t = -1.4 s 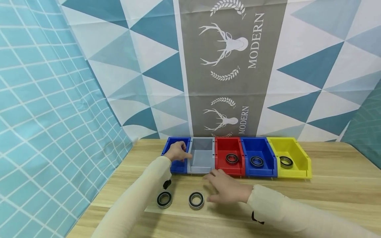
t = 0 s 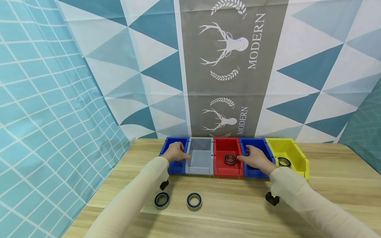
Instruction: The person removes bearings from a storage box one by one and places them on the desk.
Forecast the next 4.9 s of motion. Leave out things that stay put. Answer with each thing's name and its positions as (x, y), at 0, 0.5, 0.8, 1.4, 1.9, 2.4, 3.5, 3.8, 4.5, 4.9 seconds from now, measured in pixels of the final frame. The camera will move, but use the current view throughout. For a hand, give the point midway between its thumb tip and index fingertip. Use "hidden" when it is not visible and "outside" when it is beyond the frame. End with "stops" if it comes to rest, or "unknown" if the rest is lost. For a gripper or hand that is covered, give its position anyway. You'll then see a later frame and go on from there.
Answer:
left hand: (183, 156) (185, 157) (187, 149) (220, 149) (230, 157) (231, 158) (233, 163) stops

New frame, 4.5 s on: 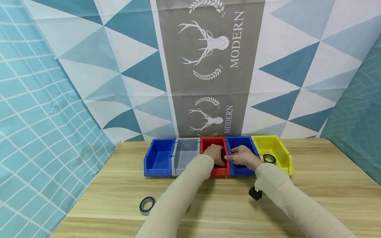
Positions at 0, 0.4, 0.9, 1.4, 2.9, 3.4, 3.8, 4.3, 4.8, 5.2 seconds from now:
black and silver ball bearing: (223, 155) (222, 155) (219, 155) (217, 157) (215, 175) (213, 183) (214, 191) (216, 199) (218, 203) (218, 204)
left hand: (221, 161) (221, 162) (217, 161) (216, 164) (215, 182) (214, 190) (214, 200) (216, 208) (217, 213) (217, 213)

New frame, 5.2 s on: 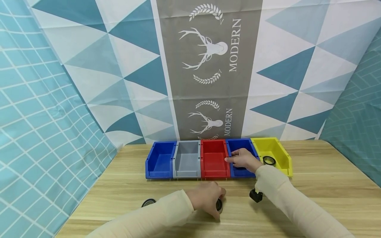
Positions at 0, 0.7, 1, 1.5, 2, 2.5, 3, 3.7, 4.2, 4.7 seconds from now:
black and silver ball bearing: (239, 167) (239, 167) (239, 167) (239, 167) (239, 167) (239, 167) (240, 163) (239, 161) (237, 160) (236, 158)
left hand: (217, 214) (217, 213) (220, 212) (229, 178) (228, 153) (228, 158) stops
right hand: (226, 158) (226, 158) (227, 158) (233, 157) (237, 157) (236, 158) (234, 160) (235, 162) stops

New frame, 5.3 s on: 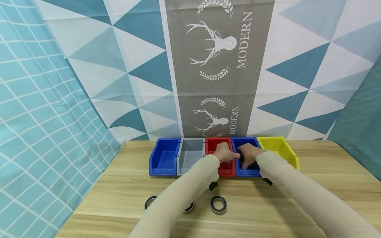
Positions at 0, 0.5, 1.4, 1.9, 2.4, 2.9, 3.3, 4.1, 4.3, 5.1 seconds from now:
black and silver ball bearing: (242, 157) (244, 157) (249, 161) (250, 167) (250, 175) (252, 182) (252, 188) (252, 199) (252, 201) (252, 205)
right hand: (239, 164) (240, 162) (243, 166) (243, 172) (244, 181) (245, 188) (245, 195) (246, 208) (246, 209) (248, 212)

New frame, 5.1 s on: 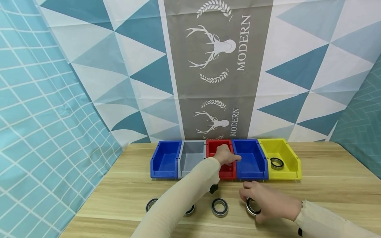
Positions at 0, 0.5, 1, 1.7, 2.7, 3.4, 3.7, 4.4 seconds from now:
left hand: (235, 159) (235, 159) (235, 159) (235, 159) (235, 159) (237, 159) (241, 153) (263, 156)
right hand: (249, 214) (248, 216) (250, 217) (250, 217) (270, 180) (271, 161) stops

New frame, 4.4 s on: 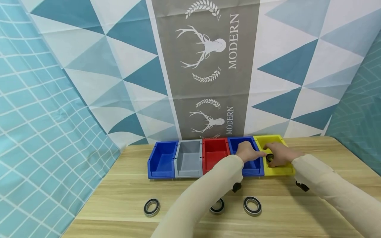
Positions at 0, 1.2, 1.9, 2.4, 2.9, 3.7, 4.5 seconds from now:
right hand: (265, 159) (264, 161) (264, 161) (265, 162) (264, 162) (268, 162) (272, 164)

